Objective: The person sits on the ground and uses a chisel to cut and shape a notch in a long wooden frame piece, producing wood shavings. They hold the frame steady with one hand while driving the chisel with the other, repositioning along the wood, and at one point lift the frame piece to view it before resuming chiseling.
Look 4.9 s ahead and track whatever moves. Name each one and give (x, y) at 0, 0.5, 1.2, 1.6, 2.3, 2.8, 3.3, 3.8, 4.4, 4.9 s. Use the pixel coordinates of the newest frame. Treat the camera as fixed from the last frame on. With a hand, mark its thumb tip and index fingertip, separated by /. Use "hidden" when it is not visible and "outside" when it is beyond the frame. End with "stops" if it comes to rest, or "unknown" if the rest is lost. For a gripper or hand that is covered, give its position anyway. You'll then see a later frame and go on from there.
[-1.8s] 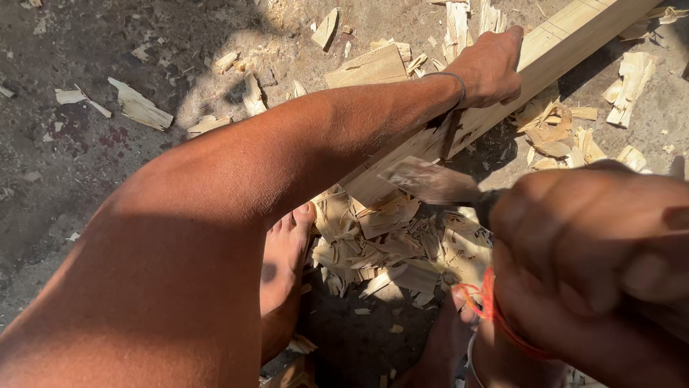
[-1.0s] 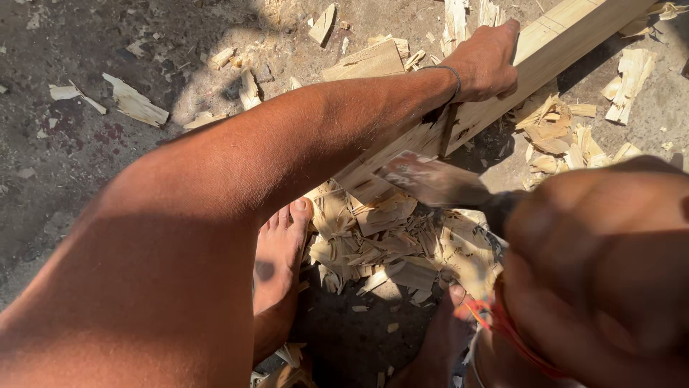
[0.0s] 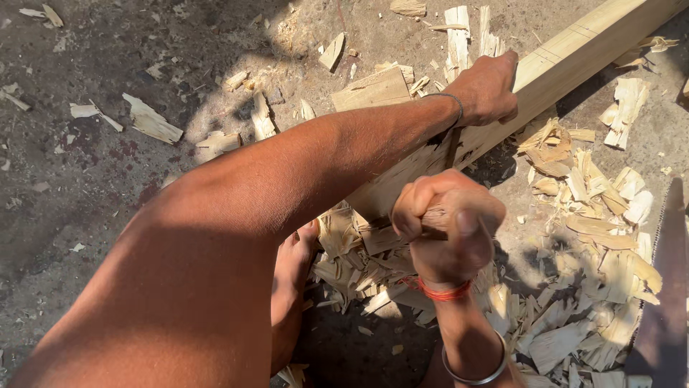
wooden-handled chisel: (431, 219) (481, 215) (459, 215) (430, 227) (451, 215) (412, 211) (444, 218) (480, 225) (445, 206) (442, 206)
right hand: (489, 201)/(421, 205) (590, 258)/(471, 234) (526, 224)/(449, 198) (504, 213)/(433, 214) (547, 236)/(470, 208) (452, 192)/(415, 200) (507, 211)/(432, 200) (563, 237)/(483, 216) (546, 216)/(460, 210) (508, 187)/(440, 189)

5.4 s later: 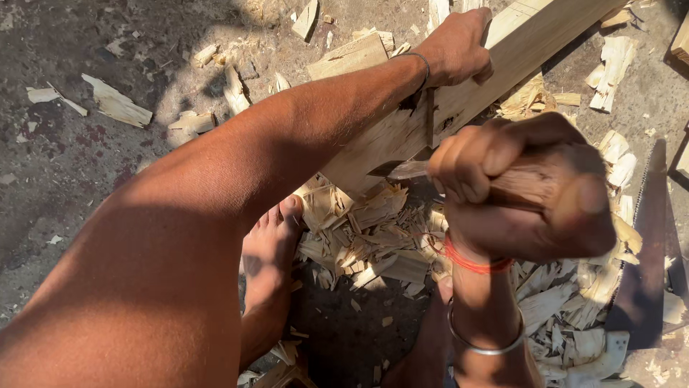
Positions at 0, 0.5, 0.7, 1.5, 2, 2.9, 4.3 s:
long wooden frame plank: (495, 60) (494, 60) (492, 61) (491, 60) (488, 63) (485, 69) (483, 75)
wooden-handled chisel: (468, 175) (492, 178) (438, 165) (448, 161) (492, 144) (504, 131) (485, 146)
right hand: (561, 184)/(467, 169) (608, 193)/(503, 169) (529, 146)/(451, 154) (513, 128)/(446, 140) (607, 141)/(513, 141) (633, 116)/(532, 126) (597, 120)/(502, 133)

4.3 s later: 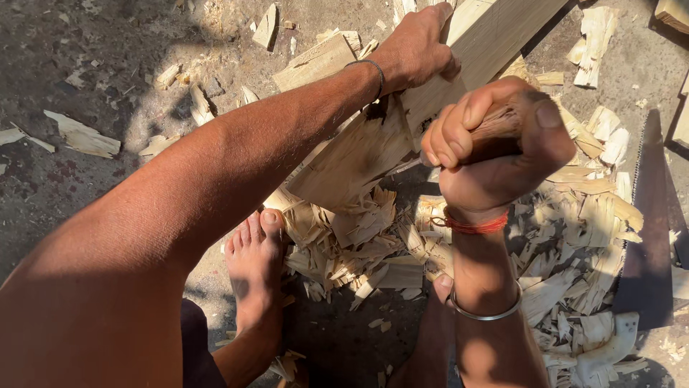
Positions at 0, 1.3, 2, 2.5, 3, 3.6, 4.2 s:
long wooden frame plank: (463, 63) (469, 59) (475, 51) (472, 48) stops
wooden-handled chisel: (463, 140) (474, 161) (454, 201) (426, 211) (400, 195) (417, 202) (440, 186)
left hand: (454, 74)/(450, 36) (457, 70)/(455, 35) (467, 67)/(461, 29) (463, 66)/(460, 31) (461, 64)/(462, 22) (461, 66)/(457, 31) (460, 66)/(456, 32)
right hand: (575, 103)/(479, 125) (577, 146)/(498, 148) (527, 203)/(438, 193) (498, 214)/(425, 206) (475, 182)/(401, 185) (485, 193)/(415, 194) (508, 173)/(430, 168)

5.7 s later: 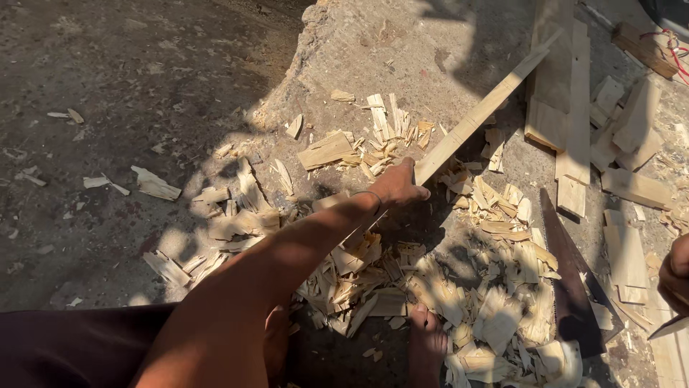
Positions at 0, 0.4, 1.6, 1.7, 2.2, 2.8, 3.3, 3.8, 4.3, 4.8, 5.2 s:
long wooden frame plank: (444, 151) (459, 147) (485, 115) (491, 112) outside outside outside outside (277, 153) (178, 280) (171, 284)
wooden-handled chisel: (673, 323) hidden hidden hidden outside hidden hidden outside (535, 177) (368, 246) (386, 231)
small flat rectangular wood block: (357, 225) (357, 225) (357, 225) (357, 225) (357, 225) (357, 225) (357, 225) (357, 225) (357, 225) (357, 225) (339, 251)
left hand: (429, 196)/(410, 169) (455, 192)/(432, 166) (430, 180)/(431, 180) (451, 160)/(457, 164) outside outside outside unknown
right hand: (682, 256)/(671, 283) (621, 225)/(616, 248) (470, 194)/(460, 186) (487, 183)/(471, 173) outside unknown

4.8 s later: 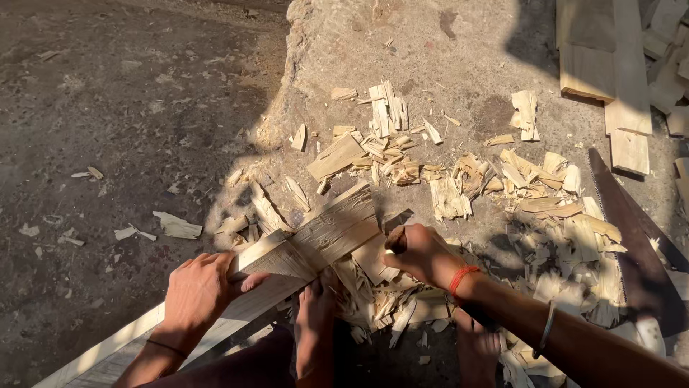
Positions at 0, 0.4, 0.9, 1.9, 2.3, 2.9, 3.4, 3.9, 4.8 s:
long wooden frame plank: (221, 307) (214, 314) (202, 316) (215, 311) stops
wooden-handled chisel: (401, 244) (416, 229) (447, 201) (422, 132) (428, 135) (406, 164) (408, 161) (427, 164) (434, 165)
small flat rectangular wood block: (374, 259) (370, 257) (383, 247) stops
left hand: (262, 277)/(229, 260) (266, 284)/(225, 282) (291, 268)/(259, 261) (322, 262)/(289, 242) (326, 256)/(292, 239) (326, 254)/(291, 238) (327, 250)/(291, 224) (329, 250)/(293, 233) (327, 252)/(293, 237)
right hand: (380, 261)/(393, 263) (380, 269)/(384, 242) (401, 169)/(417, 187) (489, 83)/(443, 124) (462, 100)/(428, 139) (442, 142)/(420, 162) (462, 123)/(428, 150) (470, 131)/(436, 158) (475, 137)/(433, 160)

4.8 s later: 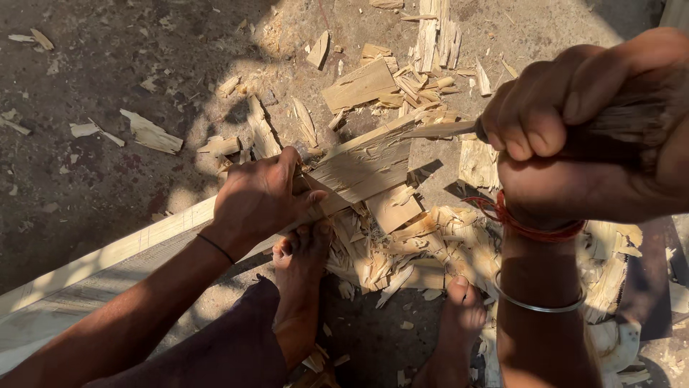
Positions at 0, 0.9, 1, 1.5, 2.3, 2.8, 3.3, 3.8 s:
long wooden frame plank: (189, 241) (194, 242) (195, 239) (198, 241) (261, 148) (273, 160) (282, 171) (409, 164)
wooden-handled chisel: (495, 129) (415, 140) (443, 153) (466, 143) (424, 185) (580, 193) outside (619, 317)
small flat rectangular wood block: (393, 208) (393, 208) (393, 208) (393, 208) (425, 145) (562, 192) (565, 199) (565, 199)
left hand: (325, 197)/(289, 173) (329, 193)/(296, 167) (330, 196)/(297, 167) (326, 196)/(291, 174) (257, 166)/(231, 138) (383, 219)/(396, 187) (414, 292)/(429, 271) (414, 302)/(424, 284)
right hand: (572, 105)/(491, 121) (463, 111)/(428, 139) (480, 110)/(440, 139) (486, 115)/(453, 136) (416, 196)/(448, 164) (567, 183)/(582, 183) (636, 278)/(678, 262) (585, 326)/(609, 311)

